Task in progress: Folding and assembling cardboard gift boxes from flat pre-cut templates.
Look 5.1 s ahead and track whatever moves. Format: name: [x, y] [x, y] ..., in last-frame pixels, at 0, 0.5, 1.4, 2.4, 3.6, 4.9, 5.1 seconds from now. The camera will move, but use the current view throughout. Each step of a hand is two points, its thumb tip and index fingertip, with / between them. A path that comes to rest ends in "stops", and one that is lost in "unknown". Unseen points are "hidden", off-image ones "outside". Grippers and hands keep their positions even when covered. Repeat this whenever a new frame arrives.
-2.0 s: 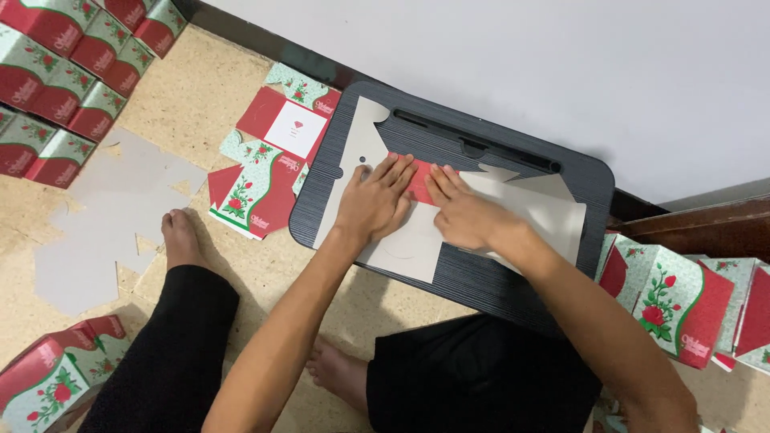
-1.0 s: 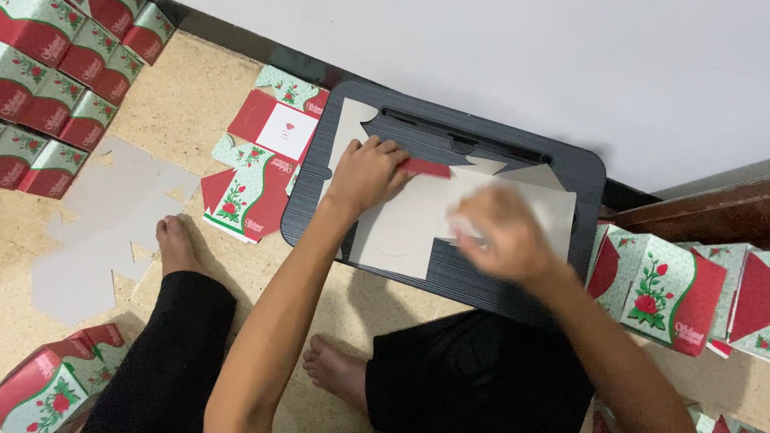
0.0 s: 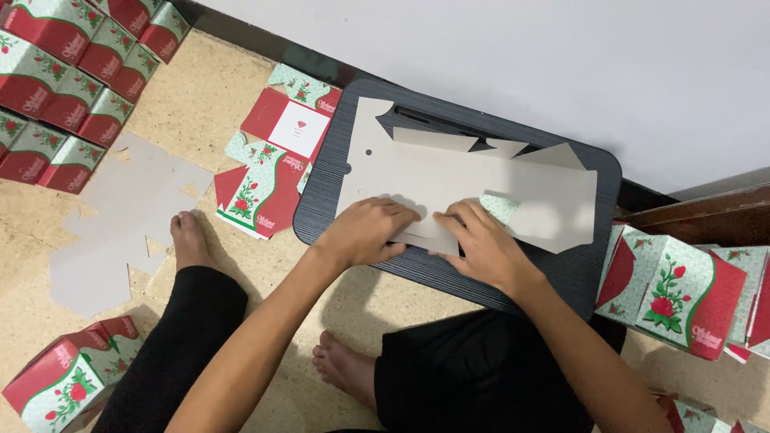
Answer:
left hand: [402, 247]/[411, 219] [406, 223]/[411, 173] [410, 210]/[399, 169] [323, 252]/[363, 210] [379, 200]/[353, 204] [367, 223]/[367, 196] [371, 226]/[387, 179]
right hand: [446, 243]/[436, 219] [443, 214]/[454, 183] [437, 225]/[426, 227] [412, 212]/[401, 198] [427, 232]/[416, 226] [378, 224]/[407, 241] [383, 230]/[404, 241]

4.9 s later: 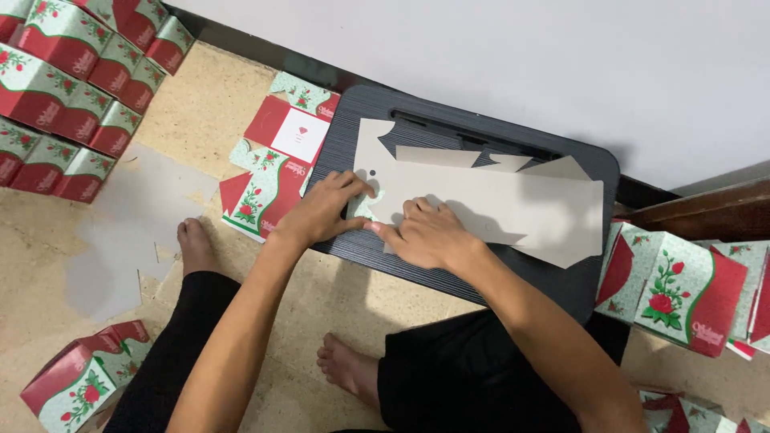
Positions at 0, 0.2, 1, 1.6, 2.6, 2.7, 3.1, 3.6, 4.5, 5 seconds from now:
left hand: [368, 224]/[368, 198] [373, 228]/[387, 180] [388, 161]/[358, 137] [376, 159]/[366, 140] [342, 175]/[367, 179] [342, 176]/[361, 184] [370, 188]/[374, 181] [366, 196]/[371, 179] [340, 140]/[330, 143] [383, 192]/[392, 159]
right hand: [378, 225]/[409, 241] [382, 231]/[405, 242] [418, 159]/[419, 106] [417, 156]/[410, 116] [421, 167]/[399, 164] [419, 169]/[396, 156] [410, 180]/[389, 169] [417, 169]/[389, 171] [404, 233]/[389, 186] [399, 227]/[392, 190]

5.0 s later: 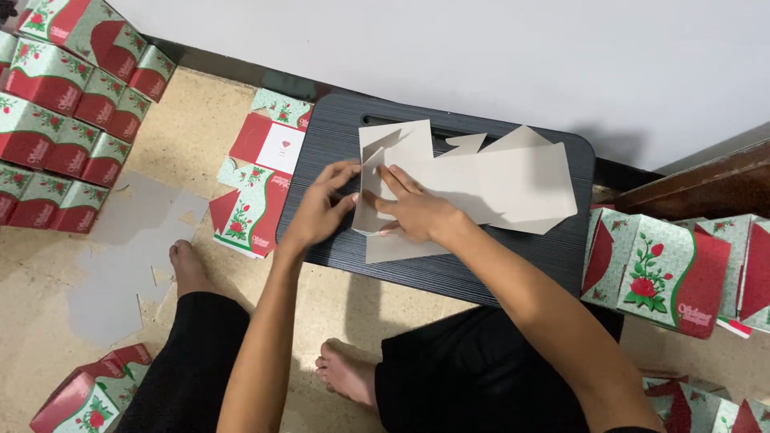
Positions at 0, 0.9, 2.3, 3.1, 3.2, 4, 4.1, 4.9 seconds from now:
left hand: [360, 200]/[365, 167] [347, 193]/[338, 158] [380, 169]/[386, 131] [397, 188]/[408, 159] [399, 193]/[405, 161] [378, 210]/[385, 190] [380, 214]/[384, 191] [377, 223]/[381, 181]
right hand: [379, 233]/[371, 197] [416, 217]/[373, 203] [394, 244]/[395, 202] [387, 255]/[379, 231] [386, 256]/[375, 232] [384, 257]/[373, 230] [385, 259]/[373, 230] [383, 264]/[384, 223]

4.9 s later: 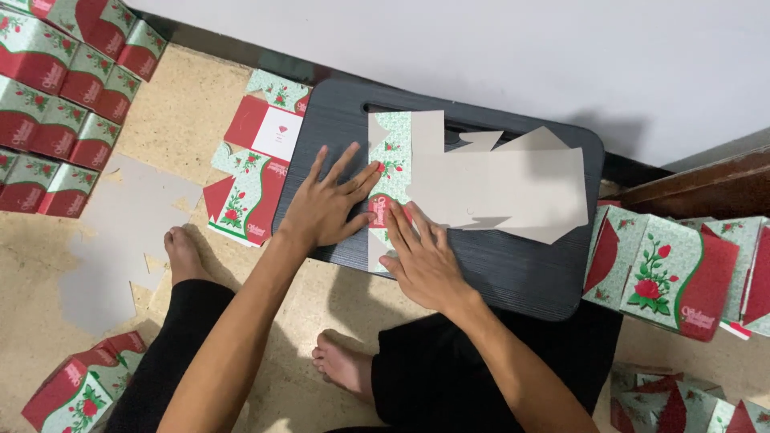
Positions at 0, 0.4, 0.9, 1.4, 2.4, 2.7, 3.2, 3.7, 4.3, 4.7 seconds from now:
red and green floral cardboard gift box template: [464, 186] [462, 189] [464, 190] [447, 191] [453, 192] [450, 190] [440, 177] [435, 170] [437, 167] [429, 163]
left hand: [374, 214]/[379, 171] [373, 216]/[377, 174] [376, 265]/[415, 222] [330, 255]/[333, 229] [401, 212]/[400, 202] [401, 209]/[397, 206] [407, 219]/[403, 214] [406, 210]/[402, 218] [407, 214]/[398, 212] [402, 222]/[408, 216]
right hand: [380, 257]/[381, 215] [384, 254]/[391, 208] [431, 234]/[416, 222] [403, 298]/[397, 243] [462, 244]/[473, 226] [472, 245]/[497, 219] [441, 211]/[440, 184] [437, 215]/[420, 194] [438, 208]/[428, 191] [432, 203]/[426, 206]

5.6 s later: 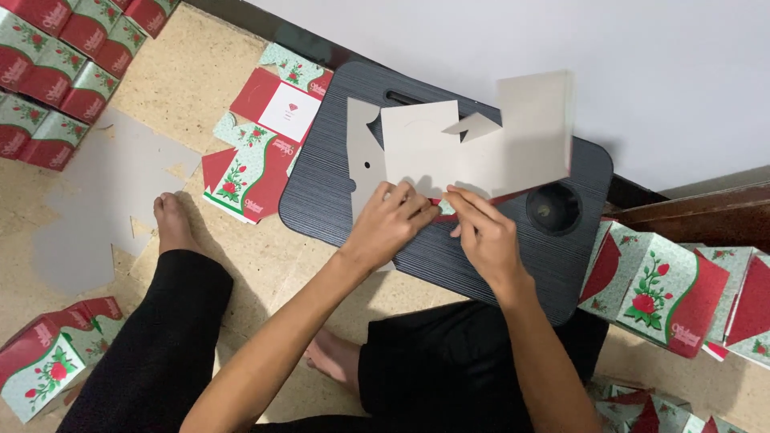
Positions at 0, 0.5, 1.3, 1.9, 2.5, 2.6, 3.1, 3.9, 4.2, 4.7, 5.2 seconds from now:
red and green floral cardboard gift box template: [455, 156] [446, 154] [441, 155] [451, 154] [447, 153] [447, 152] [444, 147] [472, 167] [463, 156] [475, 168] [474, 176]
left hand: [428, 211]/[435, 207] [429, 211]/[428, 208] [395, 210]/[384, 212] [407, 206]/[409, 204] [397, 205]/[403, 193] [400, 205]/[404, 198] [398, 203]/[410, 199] [369, 190]/[427, 212] [416, 171]/[435, 176] [394, 256]/[433, 197] [443, 235]/[440, 211]
right hand: [460, 205]/[440, 192] [448, 207]/[437, 184] [439, 209]/[422, 206] [440, 206]/[426, 201] [440, 216]/[420, 209] [439, 215]/[417, 207] [433, 207]/[425, 188] [526, 181]/[509, 196] [437, 241]/[444, 210] [491, 237]/[486, 235] [501, 276]/[518, 257]

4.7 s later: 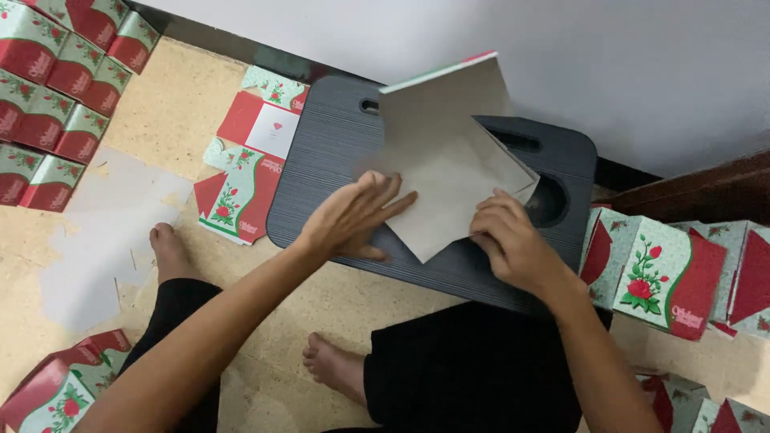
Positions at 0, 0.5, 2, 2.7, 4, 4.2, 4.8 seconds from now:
red and green floral cardboard gift box template: [450, 162] [450, 171] [428, 159] [439, 156] [436, 155] [434, 153] [416, 144]
left hand: [382, 259]/[413, 196] [428, 233]/[423, 210] [451, 189]/[442, 199] [443, 196]/[443, 194] [384, 240]/[410, 228] [365, 226]/[374, 224] [392, 199]/[383, 190]
right hand: [472, 230]/[467, 229] [486, 269]/[502, 248] [469, 207]/[462, 201] [468, 197]/[474, 190] [460, 195]/[458, 193] [465, 196]/[458, 199] [442, 191]/[424, 189]

